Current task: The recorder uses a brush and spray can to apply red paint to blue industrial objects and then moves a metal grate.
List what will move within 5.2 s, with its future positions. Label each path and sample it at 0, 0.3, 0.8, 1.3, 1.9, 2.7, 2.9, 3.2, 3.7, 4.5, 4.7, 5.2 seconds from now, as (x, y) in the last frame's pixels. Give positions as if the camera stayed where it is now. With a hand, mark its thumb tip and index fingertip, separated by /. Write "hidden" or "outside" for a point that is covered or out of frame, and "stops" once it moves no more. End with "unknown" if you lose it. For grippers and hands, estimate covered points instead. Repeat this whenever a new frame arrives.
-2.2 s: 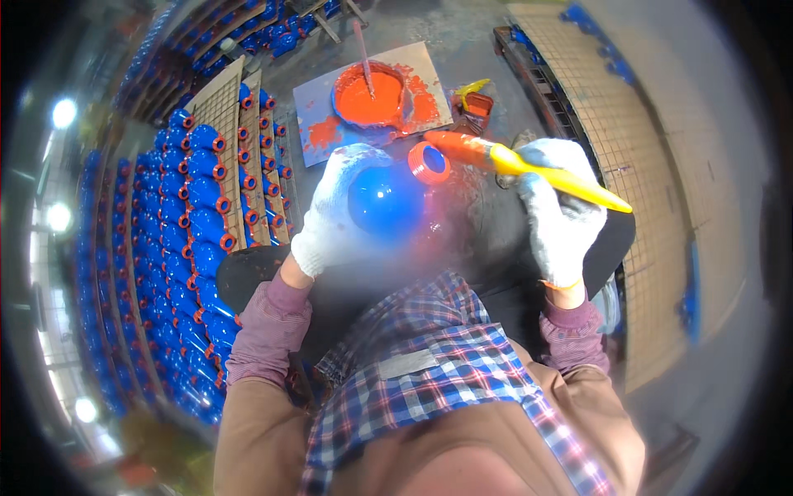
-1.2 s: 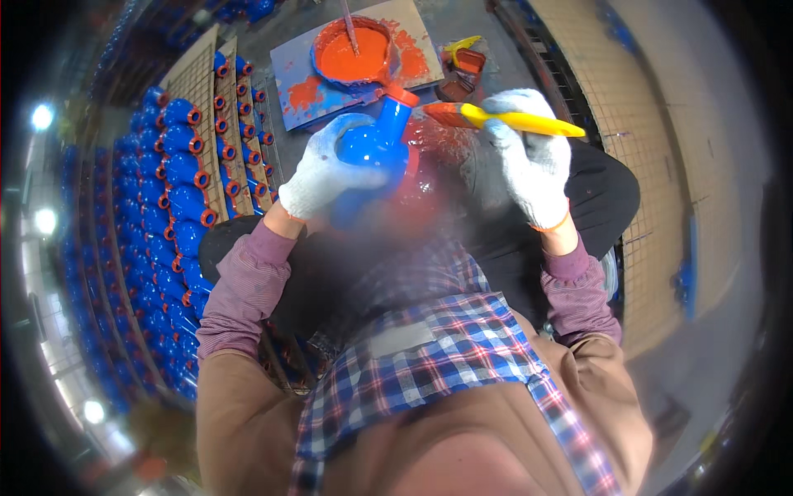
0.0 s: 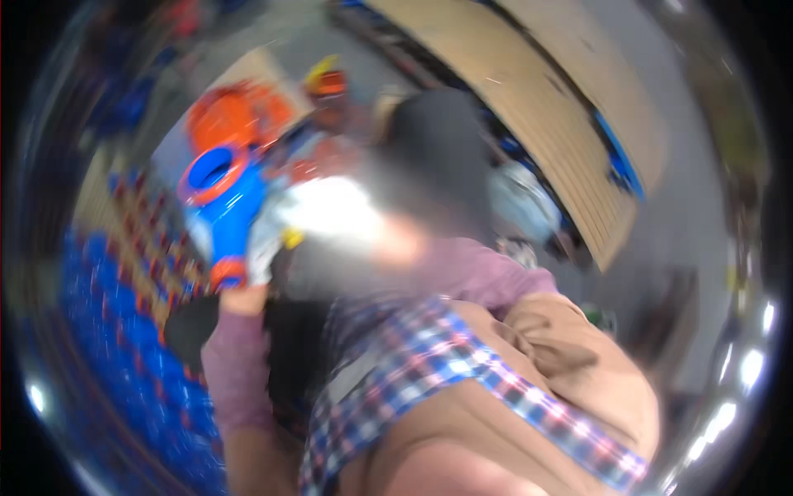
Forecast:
blue valve body: (226, 205) (225, 202) (237, 207) (229, 197) (228, 192) (231, 195) (224, 192) (212, 192) (198, 194) (192, 194) (193, 188) (180, 202)
yellow-handled paintbrush: (292, 228) (273, 223) (280, 241) hidden hidden hidden (264, 228) (250, 204) (240, 196) (239, 187) (242, 177) (232, 149)
silver spray can: hidden (491, 151) (474, 157) (477, 108) (317, 255) (318, 230) (388, 164) (469, 129) hidden hidden hidden hidden
left hand: (214, 200)/(259, 165) (198, 200)/(236, 165) (169, 216)/(201, 184) (188, 224)/(209, 165) (197, 222)/(204, 165) (194, 214)/(202, 166) (179, 206)/(205, 167) (162, 201)/(206, 163) (160, 211)/(196, 166) (159, 215)/(192, 162) (161, 207)/(193, 151) (144, 232)/(170, 165)
right hand: (290, 224)/(287, 219) (368, 200)/(358, 194) (457, 162)/(479, 143) (490, 107)/(535, 78) (318, 261)/(263, 214) (304, 230)/(260, 182) (379, 156)/(365, 64) (465, 112)/(494, 71) (471, 159)/(481, 150) (456, 87)/(460, 71) (297, 188)/(263, 171) (252, 154)/(227, 156)

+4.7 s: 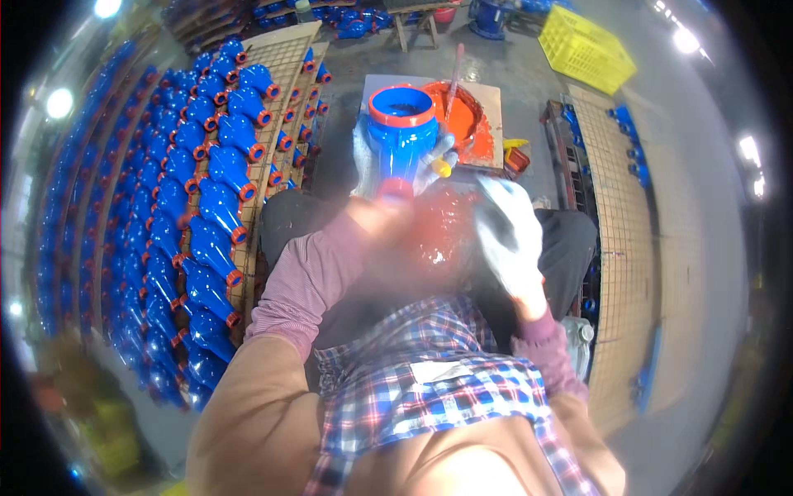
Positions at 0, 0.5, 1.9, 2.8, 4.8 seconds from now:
blue valve body: (401, 131) (390, 130) (266, 69) hidden hidden
yellow-handled paintbrush: (442, 165) (474, 146) (493, 106) (627, 175) hidden
left hand: (365, 115)/(426, 110) (341, 114)/(410, 100) (282, 52)/(256, 55) (304, 108)/(280, 92) (248, 212)/(232, 199)
right hand: (481, 214)/(482, 182) (478, 163)/(472, 147) (491, 122)/(492, 108) (615, 186)/(614, 167) unknown

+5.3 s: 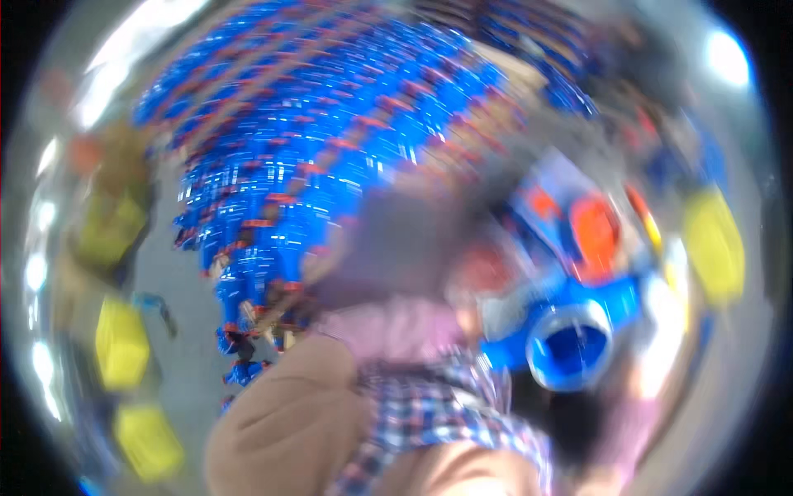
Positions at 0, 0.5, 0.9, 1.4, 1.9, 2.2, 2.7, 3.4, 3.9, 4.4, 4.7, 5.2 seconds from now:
blue valve body: (567, 332) (522, 258) (524, 276) (519, 268) (526, 263) (546, 260) (549, 267) (535, 267) (539, 268) (536, 258) (533, 244) (535, 246)
yellow-handled paintbrush: (655, 238) (609, 337) (586, 340) (528, 323) (517, 304) (514, 303) (527, 310) (505, 310) (511, 306) (519, 294) (527, 282) (534, 287)
silver spray can: (571, 439) (571, 439) (571, 439) (571, 439) (550, 428) (558, 431) (634, 401) (567, 335) (570, 341) (635, 407) (592, 419) hidden
left hand: (540, 274)/(568, 278) (516, 229)/(548, 267) (511, 240)/(548, 275) (526, 270)/(538, 273) (528, 270)/(536, 277) (553, 266)/(558, 265) (553, 265)/(566, 277) (539, 242)/(555, 257) (539, 229)/(562, 250) (532, 221)/(560, 253) (518, 215)/(555, 243) (526, 219)/(560, 243)
right hand: (654, 280)/(656, 256) (638, 354)/(623, 325) (582, 351)/(589, 340) (535, 361)/(544, 349) (546, 418)/(554, 440) (557, 417)/(569, 432) (657, 419)/(673, 409) (554, 332)/(580, 289) (558, 334)/(590, 294) (653, 390)/(684, 380) (585, 410)/(609, 415) (568, 424)/(580, 430)

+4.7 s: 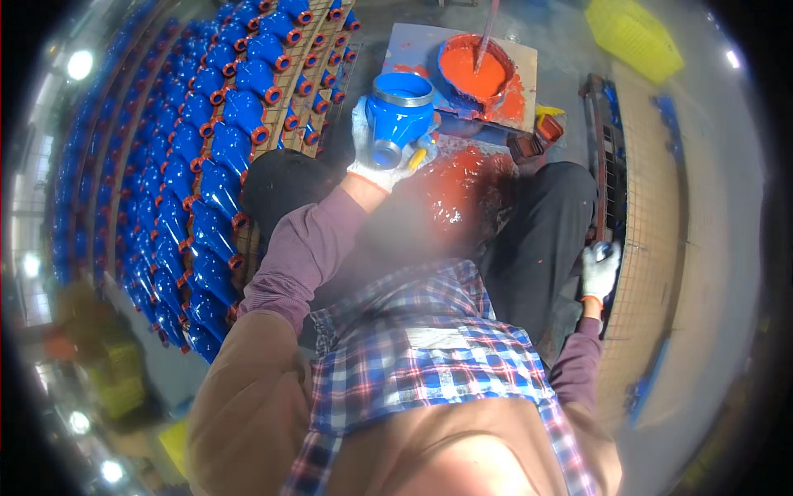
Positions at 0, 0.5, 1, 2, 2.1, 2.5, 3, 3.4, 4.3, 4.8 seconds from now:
blue valve body: (399, 114) (400, 115) (422, 122) (396, 142) (396, 140) (418, 122) (438, 155) (441, 163) (446, 192) (449, 187)
yellow-handled paintbrush: (419, 155) (427, 156) (465, 130) (528, 91) (519, 88) (542, 103) (521, 126) (530, 142) (549, 169) (586, 177)
left hand: (363, 98)/(421, 98) (371, 96)/(426, 94) (391, 102)/(456, 109) (364, 106)/(390, 114) (367, 110)/(387, 114) (429, 149)/(419, 103) (411, 172)/(449, 136) (425, 180)/(444, 133) (437, 187)/(478, 193) (433, 226)/(454, 152)
right hand: (589, 248)/(618, 241) (581, 269)/(598, 269) (460, 194)/(461, 166) (524, 87)/(532, 89) (512, 82)/(524, 84) (545, 95)/(545, 99) (524, 109)/(522, 121) (524, 140)/(529, 134) (556, 184)/(559, 167) (599, 186)/(603, 169)

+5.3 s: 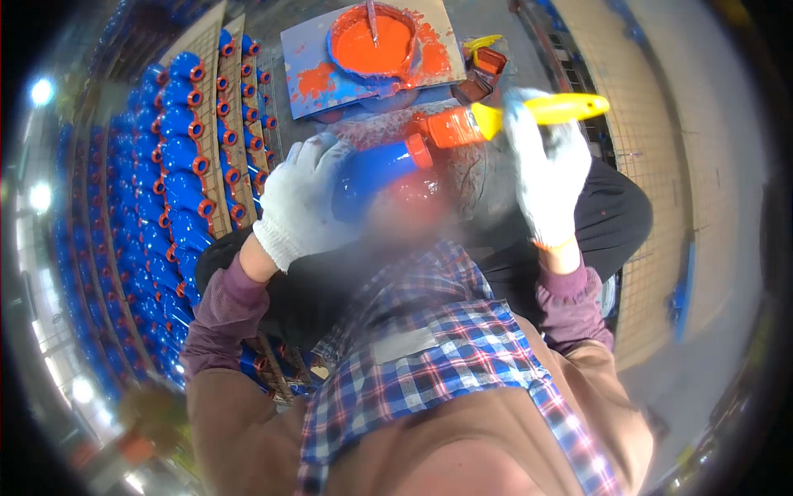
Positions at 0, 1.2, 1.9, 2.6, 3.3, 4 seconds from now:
blue valve body: (362, 180) (316, 160) (305, 155) (358, 156) (378, 173) (367, 140)
yellow-handled paintbrush: (503, 118) (540, 113) (420, 32) (458, 54) (419, 88) (450, 159)
left hand: (358, 205)/(349, 149) (265, 148)/(332, 115) (256, 133)/(326, 125) (362, 180)/(353, 142) (378, 202)/(399, 197) (342, 107)/(358, 101)
right hand: (505, 115)/(512, 97) (560, 115)/(549, 109) (407, 37)/(426, 33) (460, 43)/(460, 53) (420, 77)/(420, 69) (444, 172)/(437, 153)

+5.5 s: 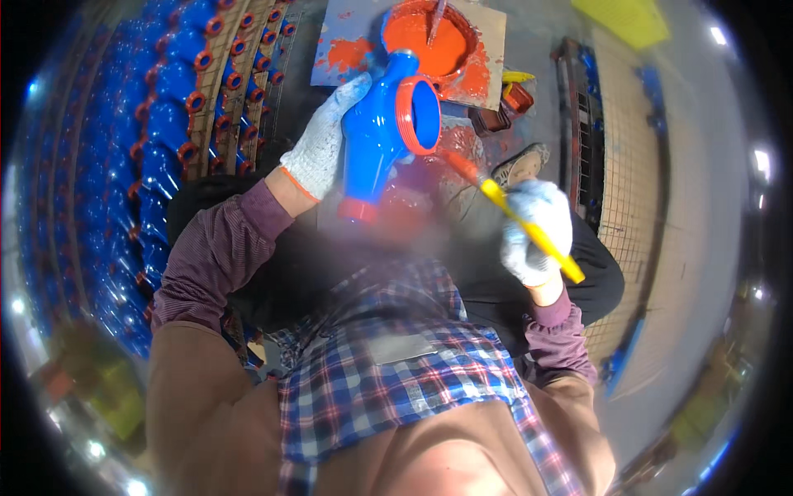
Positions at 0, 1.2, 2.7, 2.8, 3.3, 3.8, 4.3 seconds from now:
blue valve body: (384, 126) (410, 166) (420, 201) (421, 205) (418, 188) (413, 190) (394, 151)
yellow-handled paintbrush: (506, 205) (492, 131) (547, 186) (550, 188) (562, 172) (552, 210) (590, 189)
left hand: (363, 78)/(400, 93) (403, 193)/(410, 136) (418, 254)/(425, 141) (419, 254)/(425, 142) (408, 213)/(426, 156) (417, 227)/(415, 159) (357, 104)/(422, 121)
right hand: (503, 221)/(505, 194) (481, 131)/(490, 121) (548, 202)/(558, 187) (551, 204)/(562, 189) (572, 166)/(571, 155) (541, 216)/(557, 198) (588, 197)/(611, 180)

